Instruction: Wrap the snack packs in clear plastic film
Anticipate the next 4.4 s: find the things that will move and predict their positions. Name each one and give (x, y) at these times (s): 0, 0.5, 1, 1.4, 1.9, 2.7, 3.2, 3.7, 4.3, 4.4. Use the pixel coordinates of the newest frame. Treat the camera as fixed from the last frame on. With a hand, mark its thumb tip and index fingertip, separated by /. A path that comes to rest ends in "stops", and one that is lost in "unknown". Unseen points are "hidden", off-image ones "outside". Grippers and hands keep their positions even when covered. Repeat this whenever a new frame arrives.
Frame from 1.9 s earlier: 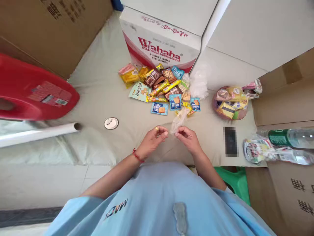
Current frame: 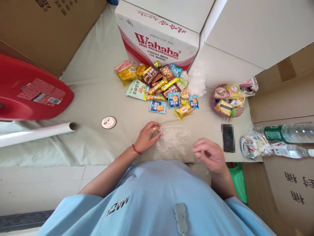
clear plastic film sheet: (174, 140) (143, 136) (147, 136) (164, 135) (165, 137) (153, 144) stops
yellow snack pack: (184, 112) (184, 112) (184, 112) (184, 112) (184, 112) (203, 105) (159, 137) (160, 132) (157, 134) (157, 134)
left hand: (162, 133)/(160, 134) (135, 122)/(128, 124) (125, 129)/(116, 129) (136, 134)/(130, 134) (144, 145)/(148, 134) (140, 147)/(143, 135) (142, 150)/(140, 132) (142, 152)/(139, 132) (131, 157)/(141, 147) (135, 151)/(141, 146)
right hand: (193, 152)/(190, 151) (163, 151)/(157, 152) (178, 142)/(172, 144) (192, 139)/(185, 140) (178, 154)/(171, 154) (203, 110)/(204, 106) (166, 133)/(164, 133) (163, 137)/(158, 127) (175, 163)/(171, 154) (176, 157)/(173, 154)

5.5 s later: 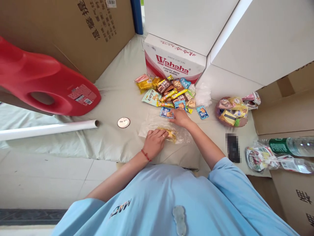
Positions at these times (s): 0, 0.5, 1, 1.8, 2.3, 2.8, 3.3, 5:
clear plastic film sheet: (167, 131) (162, 133) (162, 133) (176, 134) (160, 131) (159, 129) (211, 125) hidden
yellow snack pack: (168, 134) (165, 134) (163, 134) (170, 135) (160, 133) (157, 131) (206, 127) (232, 109)
left hand: (165, 138)/(170, 135) (163, 138)/(167, 137) (143, 120)/(141, 117) (168, 144)/(172, 138) (164, 148)/(172, 141) (149, 143)/(152, 144) (154, 142)/(155, 141) (151, 143)/(155, 141)
right hand: (169, 120)/(169, 114) (169, 134)/(166, 135) (165, 142)/(160, 141) (182, 137)/(181, 131) (167, 131)/(165, 132) (151, 138)/(158, 132) (213, 129)/(209, 122) (242, 108)/(239, 109)

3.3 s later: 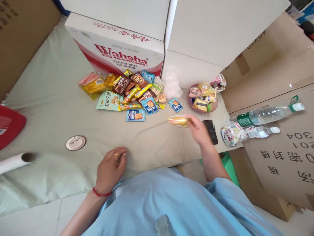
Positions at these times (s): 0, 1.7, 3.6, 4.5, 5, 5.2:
yellow snack pack: (180, 121) (204, 95) (193, 84) (199, 87) stops
left hand: (124, 154)/(128, 152) (123, 156)/(128, 152) (180, 98)/(179, 98) (142, 135)/(142, 136) (124, 153)/(128, 152) (120, 160)/(123, 159)
right hand: (187, 122)/(182, 116) (212, 93)/(210, 95) (194, 86)/(194, 82) (201, 112)/(199, 108) (170, 97)/(169, 95) (174, 95)/(173, 97)

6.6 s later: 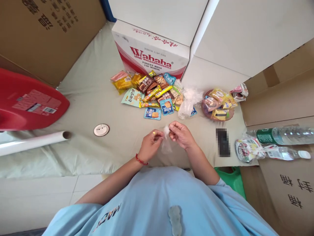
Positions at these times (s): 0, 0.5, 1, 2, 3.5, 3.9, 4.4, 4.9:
clear plastic film sheet: (166, 138) (154, 139) (157, 136) (159, 136) (162, 137) (159, 139) (154, 140) (152, 140)
crumpled bunch of plastic film: (190, 101) (189, 93) (191, 95) stops
left hand: (165, 138)/(163, 135) (147, 137)/(146, 140) (145, 130)/(146, 133) (135, 129)/(133, 132) (144, 143)/(140, 144) (136, 136)/(136, 136) (126, 150)/(133, 144) (130, 146)/(133, 144)
right hand: (172, 123)/(173, 125) (192, 100)/(192, 92) (163, 135)/(165, 134) (189, 131)/(192, 133) (180, 140)/(180, 142) (183, 141)/(184, 142) (177, 143)/(178, 144) (175, 134)/(173, 130)

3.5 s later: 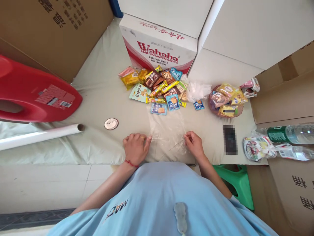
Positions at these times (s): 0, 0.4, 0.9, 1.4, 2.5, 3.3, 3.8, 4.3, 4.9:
clear plastic film sheet: (168, 132) (164, 134) (159, 135) (157, 134) (154, 138) stops
yellow snack pack: (130, 78) (130, 78) (130, 78) (130, 78) (130, 78) (183, 110) (154, 127) (152, 125) (157, 130)
left hand: (150, 137)/(146, 139) (142, 130)/(142, 131) (133, 143)/(140, 138) (137, 140)/(139, 138) (139, 142)/(140, 130) (141, 128)/(140, 119) (141, 127)/(136, 116) (140, 127)/(135, 116) (131, 151)/(137, 137)
right hand: (185, 136)/(185, 137) (189, 137)/(189, 138) (182, 139)/(183, 140) (181, 129)/(179, 126) (135, 77)/(130, 74) (186, 113)/(184, 113) (155, 134)/(153, 124) (157, 129)/(152, 121) (177, 149)/(172, 148)

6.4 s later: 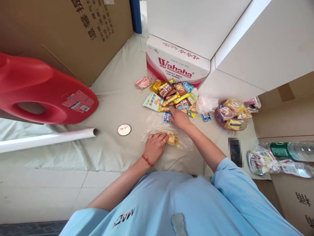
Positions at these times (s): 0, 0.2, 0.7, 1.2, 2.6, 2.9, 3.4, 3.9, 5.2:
clear plastic film sheet: (168, 136) (168, 135) (159, 137) (165, 137) (162, 140) (160, 138) (166, 133) (176, 147) (224, 132)
yellow snack pack: (171, 138) (172, 139) (166, 138) (165, 137) (159, 138) (160, 137) (166, 134) (176, 147) (224, 132)
left hand: (165, 141)/(171, 136) (165, 140)/(171, 136) (141, 135)/(143, 131) (163, 136)/(162, 134) (157, 146)/(163, 141) (161, 145)/(164, 142) (144, 143)/(146, 141) (176, 145)/(175, 137) (168, 145)/(167, 146)
right hand: (172, 117)/(170, 112) (171, 117)/(171, 120) (172, 146)/(161, 143) (169, 150)/(161, 144) (164, 134)/(163, 135) (165, 134)/(162, 134) (156, 146)/(155, 137) (182, 140)/(178, 139) (205, 114)/(204, 110)

